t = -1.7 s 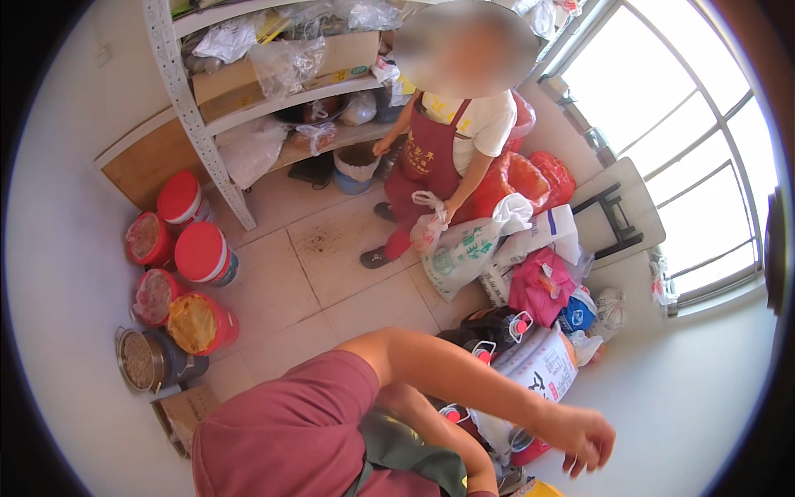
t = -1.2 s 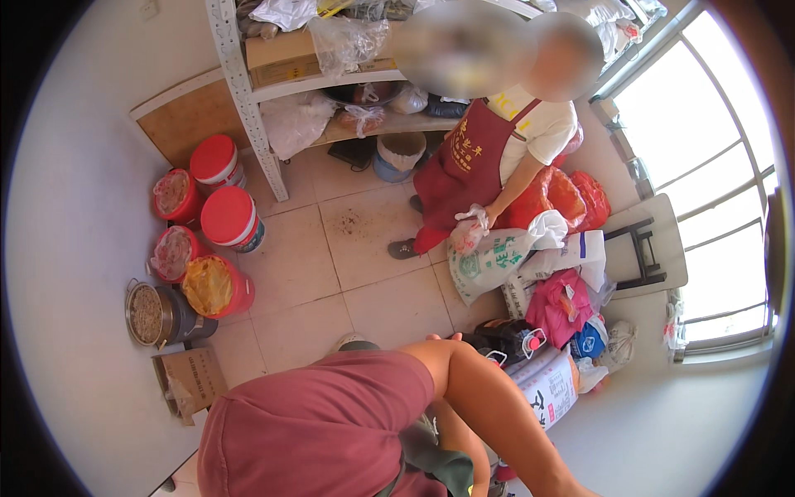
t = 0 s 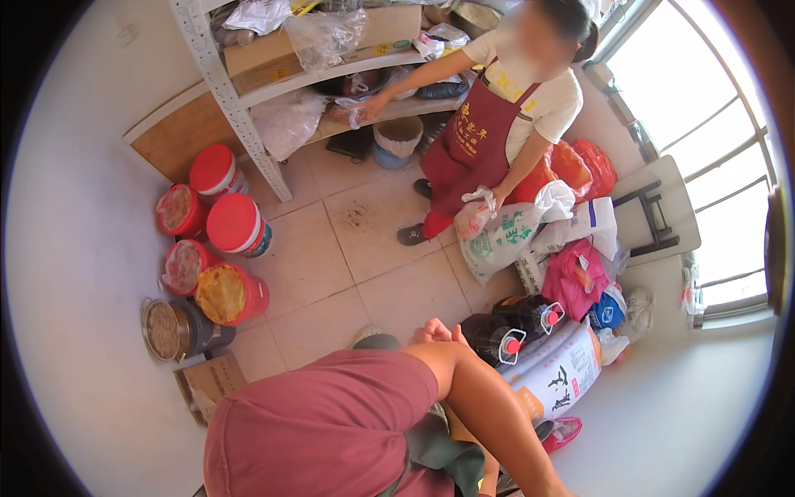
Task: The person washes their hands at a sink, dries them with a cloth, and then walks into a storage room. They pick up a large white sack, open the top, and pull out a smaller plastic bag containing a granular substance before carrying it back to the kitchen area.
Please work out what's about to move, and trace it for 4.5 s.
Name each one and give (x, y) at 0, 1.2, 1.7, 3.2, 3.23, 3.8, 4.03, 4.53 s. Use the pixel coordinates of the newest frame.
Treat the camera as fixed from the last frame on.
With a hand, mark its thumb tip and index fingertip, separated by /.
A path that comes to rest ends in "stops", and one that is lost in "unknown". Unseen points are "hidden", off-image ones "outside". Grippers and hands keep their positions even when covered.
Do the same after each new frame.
dark plastic jug with red cap: (484, 411) (484, 411) (485, 407) (456, 404) stops
left hand: outside (324, 317)/(322, 318) (287, 322)/(284, 322) (384, 304)/(380, 305) (392, 299)/(388, 300) (467, 267)/(467, 268) (474, 274)/(471, 274) (517, 297)/(513, 296)
right hand: (463, 328)/(429, 332) (440, 426)/(436, 423) (458, 408)/(454, 408) (439, 426)/(436, 423) (440, 428)/(436, 425) (500, 425)/(497, 423) (513, 430)/(509, 427) (511, 435)/(507, 435)

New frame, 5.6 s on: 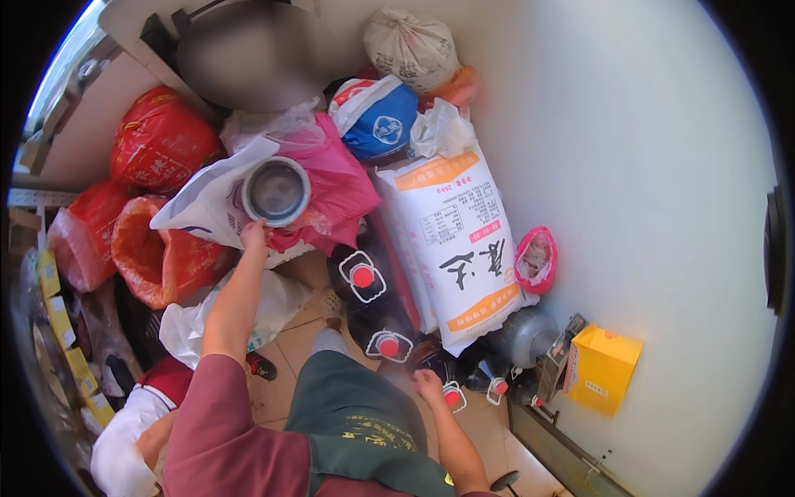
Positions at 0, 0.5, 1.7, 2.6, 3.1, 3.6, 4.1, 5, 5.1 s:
large white sack with orange bands: (456, 246) (456, 246) (456, 246) (440, 253) (439, 254) (455, 264) (490, 284) (511, 312) (515, 299)
left hand: (262, 220)/(261, 222) (259, 222)/(264, 226) (437, 335)/(428, 329) (446, 341)/(439, 333) (419, 332)/(414, 332) (430, 326)/(419, 321) (502, 238)/(494, 246) (514, 280)/(505, 278) (524, 251)/(516, 254)
right hand: (416, 371)/(416, 372) (423, 401)/(422, 400) (500, 325)/(505, 320) (516, 289)/(514, 291) (482, 324)/(478, 321) (491, 336)/(488, 336) (567, 335)/(555, 327) (596, 368)/(588, 355) (603, 356)/(593, 343)

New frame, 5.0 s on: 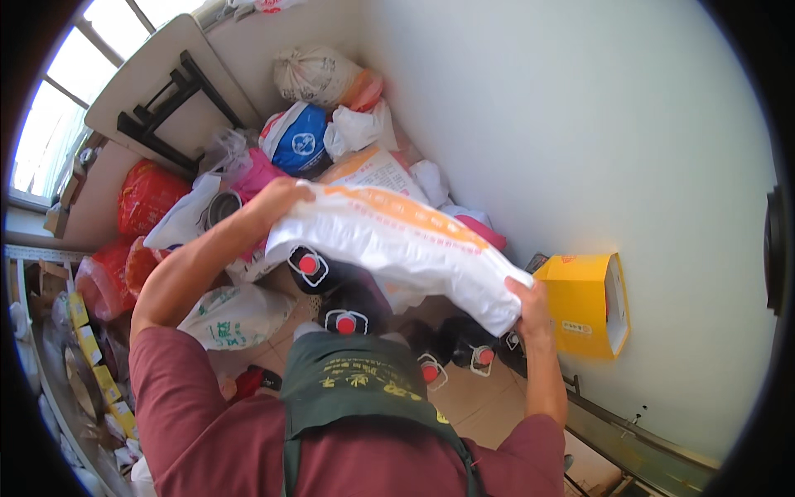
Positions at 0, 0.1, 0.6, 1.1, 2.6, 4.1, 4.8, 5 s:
large white sack with orange bands: (395, 248) (399, 237) (404, 238) (411, 226) (407, 241) (417, 206) (407, 194) (415, 186)
left hand: (316, 197)/(320, 202) (321, 174)/(325, 180) (353, 165)/(356, 173) (354, 147)/(359, 151) (379, 156)/(373, 166) (359, 100)/(361, 107) (361, 82)/(358, 93) (354, 87)/(358, 92)
right hand: (509, 287)/(500, 277) (513, 270)/(503, 260) (502, 246)/(489, 240) (527, 235)/(521, 227) (517, 227)/(511, 238) (537, 213)/(538, 208) (531, 182)/(529, 185) (529, 198)/(527, 197)

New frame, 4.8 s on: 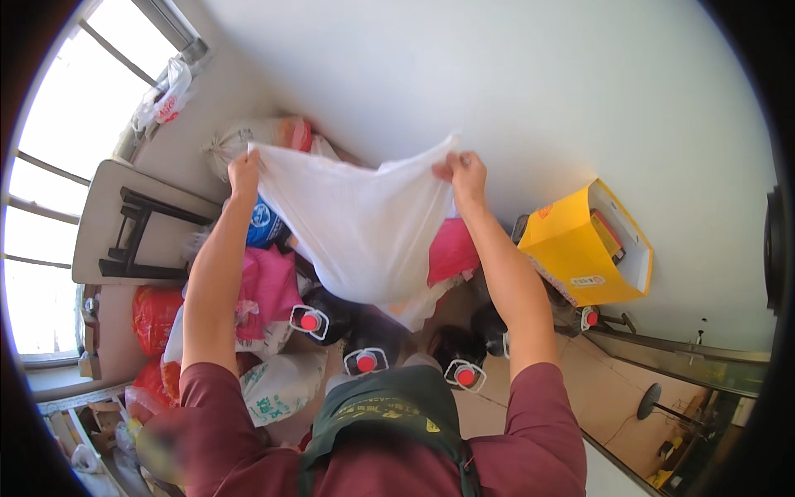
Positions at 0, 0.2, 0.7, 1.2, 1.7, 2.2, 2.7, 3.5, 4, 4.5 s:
large white sack with orange bands: (360, 221) (361, 210) (367, 220) (398, 238) (406, 228) (387, 217) (378, 210) stops
left hand: (257, 149)/(262, 159) (252, 158)/(259, 158) (242, 174)/(240, 162) (456, 184)/(468, 174) (434, 215)/(438, 210) (435, 211)/(433, 209) (440, 210)/(441, 209) (436, 205)/(433, 194) (444, 214)/(445, 207) (438, 217)/(439, 211)
right hand: (457, 155)/(457, 158) (463, 172)/(464, 172) (458, 181)/(458, 181) (457, 190)/(462, 188) (450, 209)/(447, 209) (443, 214)/(441, 211) (450, 216)/(449, 212) (451, 219)/(452, 212) stops

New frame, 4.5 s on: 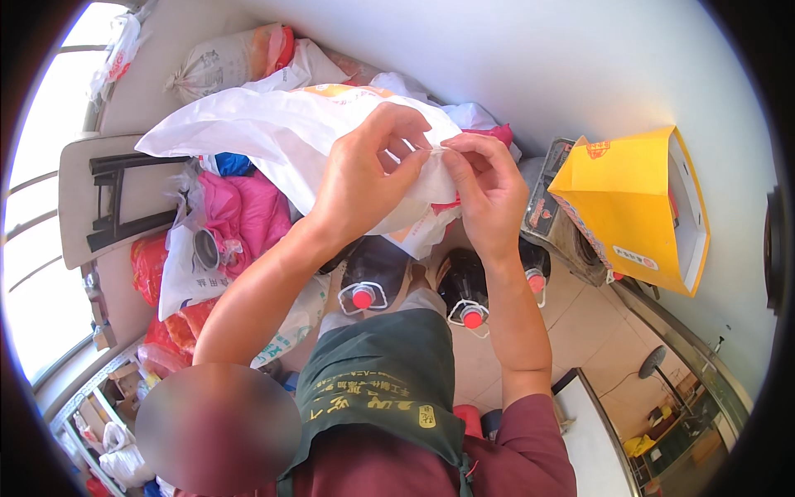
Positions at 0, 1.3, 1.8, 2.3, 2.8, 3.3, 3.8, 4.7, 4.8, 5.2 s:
left hand: (424, 153)/(426, 141) (423, 162)/(434, 154) (430, 164)/(443, 155) (435, 163)/(442, 150) (429, 160)/(441, 150) (434, 162)/(444, 153) stops
right hand: (450, 159)/(455, 145) (458, 169)/(460, 153) (463, 165)/(465, 149) (466, 158)/(462, 148) (460, 160)/(459, 150) (471, 165)/(468, 145) (475, 171)/(473, 154) (484, 160)/(480, 155) (493, 155)/(488, 149) (476, 176)/(496, 143)

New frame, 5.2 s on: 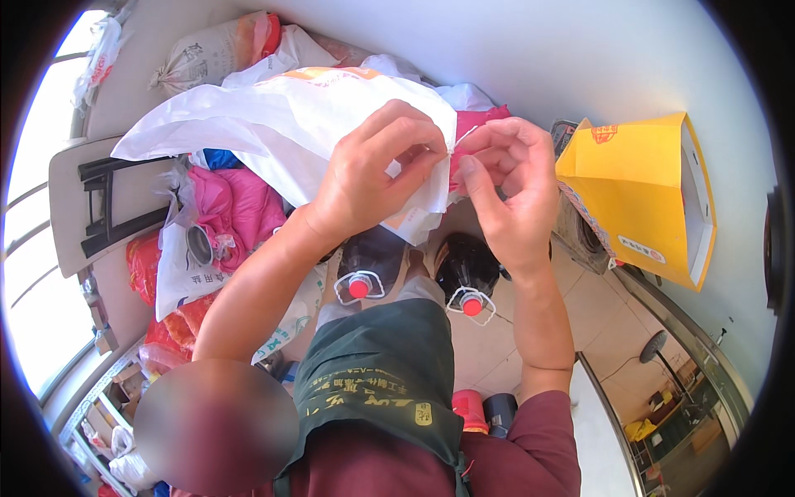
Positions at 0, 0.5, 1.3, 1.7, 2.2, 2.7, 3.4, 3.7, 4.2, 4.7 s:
white stitching string: (465, 135) (463, 134) (480, 138) (503, 166) (454, 267) (453, 385) (210, 394) (209, 438) (117, 390) (171, 456)
left hand: (426, 155)/(434, 145) (426, 155)/(435, 145) (417, 184)/(422, 156) (414, 176)/(420, 159) (440, 122)/(438, 110) (399, 357)/(399, 330) (175, 356)/(146, 336) (218, 347)/(211, 347) (116, 441)/(108, 440) (158, 361)/(151, 367)
right hand: (471, 165)/(494, 127) (474, 143)/(486, 110) (491, 143)/(505, 119) (543, 185)/(573, 167) (505, 423)/(512, 421) (638, 440)/(645, 435) (247, 413)/(225, 423) outside (144, 318)/(129, 322) outside

